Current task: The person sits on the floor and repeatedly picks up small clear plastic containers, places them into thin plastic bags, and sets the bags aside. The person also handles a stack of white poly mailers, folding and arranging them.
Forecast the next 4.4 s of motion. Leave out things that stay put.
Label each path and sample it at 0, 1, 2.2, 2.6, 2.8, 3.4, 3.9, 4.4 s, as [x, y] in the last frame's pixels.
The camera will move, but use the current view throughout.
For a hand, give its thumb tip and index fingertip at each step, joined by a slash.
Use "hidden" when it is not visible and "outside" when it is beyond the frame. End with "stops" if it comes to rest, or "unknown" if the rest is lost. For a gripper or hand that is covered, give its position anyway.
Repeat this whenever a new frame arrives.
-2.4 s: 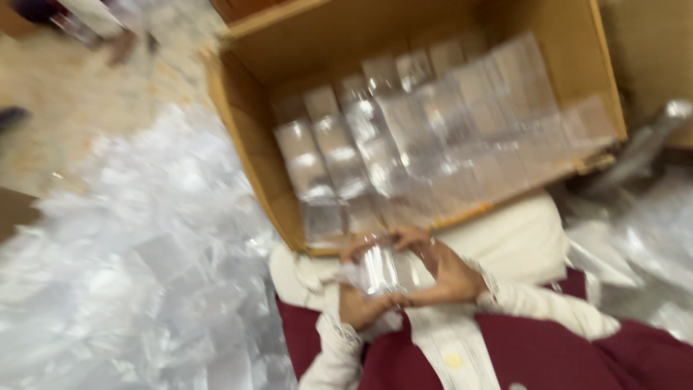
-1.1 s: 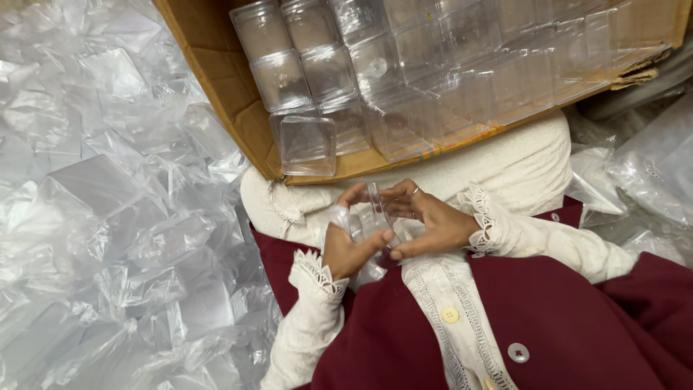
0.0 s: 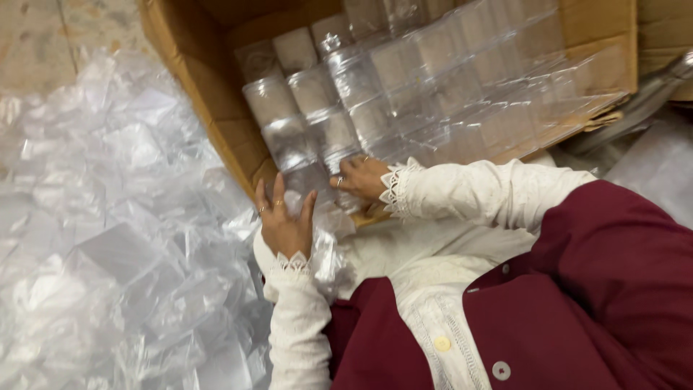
bunch of thin clear plastic bags: [325, 244] [338, 243] [327, 266] [344, 249] [358, 254] [357, 255] [357, 258] [317, 262]
clear plastic container: [349, 193] [363, 27] hidden hidden hidden hidden hidden hidden
clear plastic container: [306, 186] [309, 188] [293, 204] [312, 190] stops
left hand: [312, 195]/[279, 176] [339, 194]/[291, 174] [318, 218]/[271, 210] [319, 215]/[297, 203] [319, 221]/[322, 207] [337, 224]/[336, 236] [338, 224]/[345, 234] [284, 213]/[290, 205]
right hand: [354, 201]/[329, 178] [351, 55]/[347, 15] [447, 177]/[471, 132] [436, 194]/[434, 155] [362, 230]/[351, 208] [370, 210]/[362, 208] [365, 210]/[364, 217] [353, 188]/[347, 174]

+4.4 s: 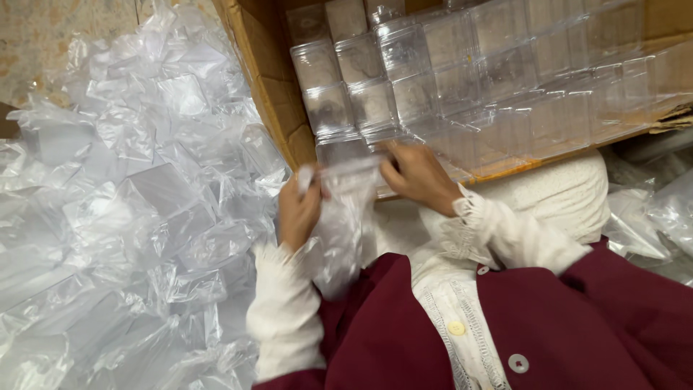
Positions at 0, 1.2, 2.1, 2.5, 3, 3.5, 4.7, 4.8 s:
bunch of thin clear plastic bags: [338, 233] [285, 243] [379, 228] [400, 232] [377, 220] [383, 205] [224, 164] [232, 164]
clear plastic container: [342, 155] [289, 214] hidden hidden hidden hidden hidden hidden
clear plastic container: [390, 144] [390, 144] [390, 144] [390, 144] [390, 144] [384, 183] [232, 130] hidden
thin clear plastic bag: [346, 195] [292, 216] hidden hidden hidden hidden hidden hidden
thin clear plastic bag: hidden hidden hidden hidden [385, 198] [385, 194] [232, 130] hidden
left hand: [313, 181]/[320, 175] [228, 182]/[253, 194] [362, 203]/[354, 214] [380, 200]/[384, 219] [359, 186]/[363, 183] [347, 179]/[352, 182] [166, 103]/[191, 112] [174, 126]/[192, 116]
right hand: [385, 165]/[380, 151] [341, 228]/[337, 222] [391, 193]/[386, 187] [410, 194]/[409, 199] [422, 176]/[420, 169] [412, 164]/[413, 168] [376, 216]/[376, 214] [376, 210]/[376, 209]

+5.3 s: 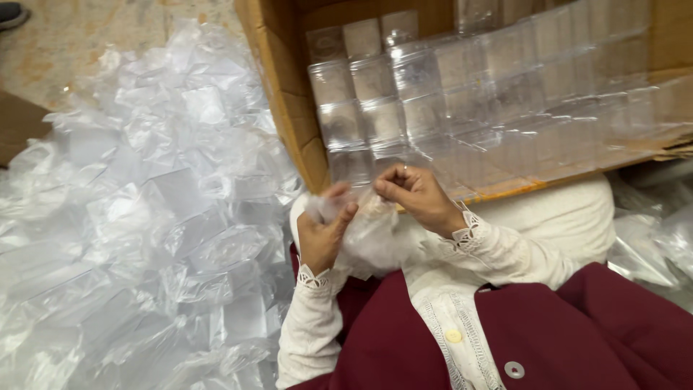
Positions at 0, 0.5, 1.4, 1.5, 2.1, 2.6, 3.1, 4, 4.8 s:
bunch of thin clear plastic bags: [368, 233] [417, 248] [432, 210] [435, 210] [337, 279] [293, 270] [225, 193] [429, 227] [454, 233]
clear plastic container: [433, 165] [433, 165] [433, 165] [443, 168] [332, 260] [300, 236] hidden hidden hidden
thin clear plastic bag: hidden hidden [438, 188] [441, 188] [335, 264] [298, 242] hidden hidden hidden
left hand: [345, 201]/[341, 187] [392, 205]/[394, 218] [414, 161]/[415, 162] [415, 165]/[419, 171] [308, 248]/[319, 247] [241, 208]/[259, 215] [175, 159]/[198, 145] [415, 190]/[407, 195] [444, 200]/[432, 199]
right hand: [376, 192]/[370, 191] [424, 200]/[421, 207] [471, 162]/[470, 152] [475, 159]/[477, 160] [354, 229]/[354, 237] [344, 242]/[342, 243] [372, 224]/[370, 222] [451, 177]/[443, 170] [469, 195]/[464, 190]

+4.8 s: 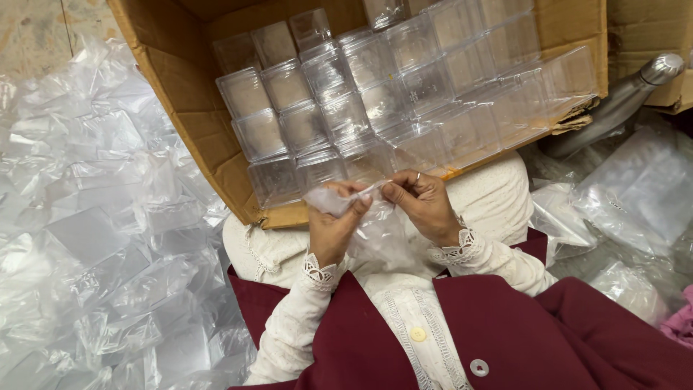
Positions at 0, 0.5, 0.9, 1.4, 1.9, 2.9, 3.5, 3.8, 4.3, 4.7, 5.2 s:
bunch of thin clear plastic bags: [379, 230] [381, 236] [389, 236] [385, 261] [412, 238] [401, 214] [305, 255] [289, 293] [293, 294] [297, 304] [300, 303]
clear plastic container: [368, 166] [368, 166] [368, 166] [368, 166] [368, 166] [401, 163] [326, 228] [283, 255] [282, 264] [287, 261] [290, 269]
thin clear plastic bag: hidden hidden hidden [408, 242] [432, 222] [403, 181] [319, 239] [283, 258] [274, 244] [279, 234] [285, 235]
left hand: [363, 200]/[355, 199] [379, 205]/[375, 207] [381, 206]/[381, 212] [316, 219]/[321, 241] [425, 230]/[421, 225] [402, 159]/[402, 157] [283, 242]/[291, 241] [240, 279]/[251, 280] [248, 269]/[259, 284] [250, 276]/[262, 283] [251, 277]/[257, 276]
right hand: [389, 191]/[384, 186] [399, 202]/[393, 201] [404, 200]/[403, 204] [450, 185]/[445, 188] [454, 189]/[456, 189] [441, 145]/[440, 130] [355, 209]/[353, 212] [303, 238]/[306, 243] [304, 237]/[306, 242] [305, 248]/[301, 245] [313, 249]/[303, 243]

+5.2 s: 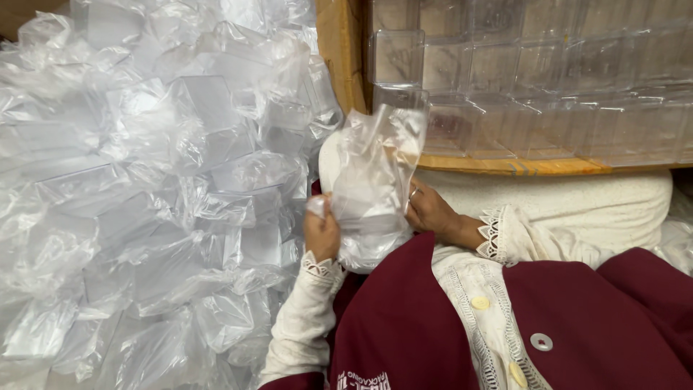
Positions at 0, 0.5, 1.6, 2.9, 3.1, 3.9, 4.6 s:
bunch of thin clear plastic bags: [366, 244] [368, 246] [230, 31] [518, 197] [534, 204] [550, 220] [551, 189]
clear plastic container: [370, 208] [369, 210] outside hidden hidden hidden hidden
clear plastic container: hidden hidden hidden [665, 130] [665, 130] [665, 130] [593, 136]
thin clear plastic bag: [376, 173] [363, 202] outside hidden hidden hidden hidden
left hand: [329, 202]/[332, 203] [341, 210]/[345, 210] outside [497, 126]/[504, 128] [547, 153]/[536, 143] [566, 167]/[557, 168] [553, 122]/[557, 120]
right hand: [402, 197]/[393, 188] [396, 202]/[398, 204] [436, 179]/[439, 180] [594, 147]/[577, 136] [577, 154]/[578, 143] [598, 173]/[585, 176] [656, 133]/[659, 122]

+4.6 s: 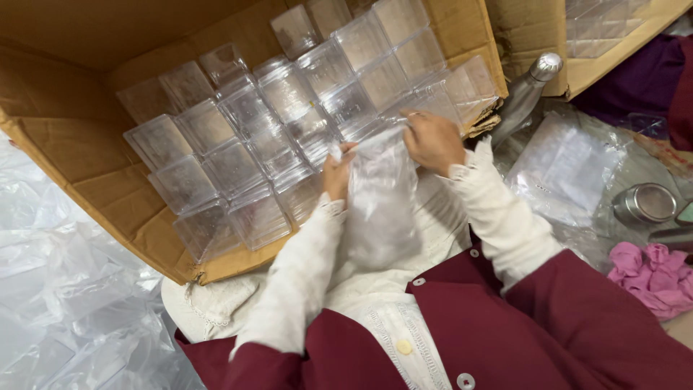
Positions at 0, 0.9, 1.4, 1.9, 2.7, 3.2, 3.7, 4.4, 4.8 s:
bunch of thin clear plastic bags: [379, 206] [388, 271] hidden hidden [320, 264] [329, 264] [334, 265] [340, 267] [345, 262]
clear plastic container: [381, 152] [397, 233] hidden hidden hidden hidden hidden hidden hidden
thin clear plastic bag: [381, 173] [396, 238] hidden hidden hidden hidden hidden hidden hidden
left hand: [350, 155]/[353, 151] [359, 226]/[372, 230] [83, 340]/[108, 313] unknown
right hand: [410, 134]/[408, 124] [396, 214]/[396, 204] [415, 149]/[441, 112] [335, 205]/[358, 161] [319, 239]/[310, 214] [337, 218]/[333, 213] [339, 213]/[338, 221] [343, 229]/[337, 226] [351, 212]/[344, 206]

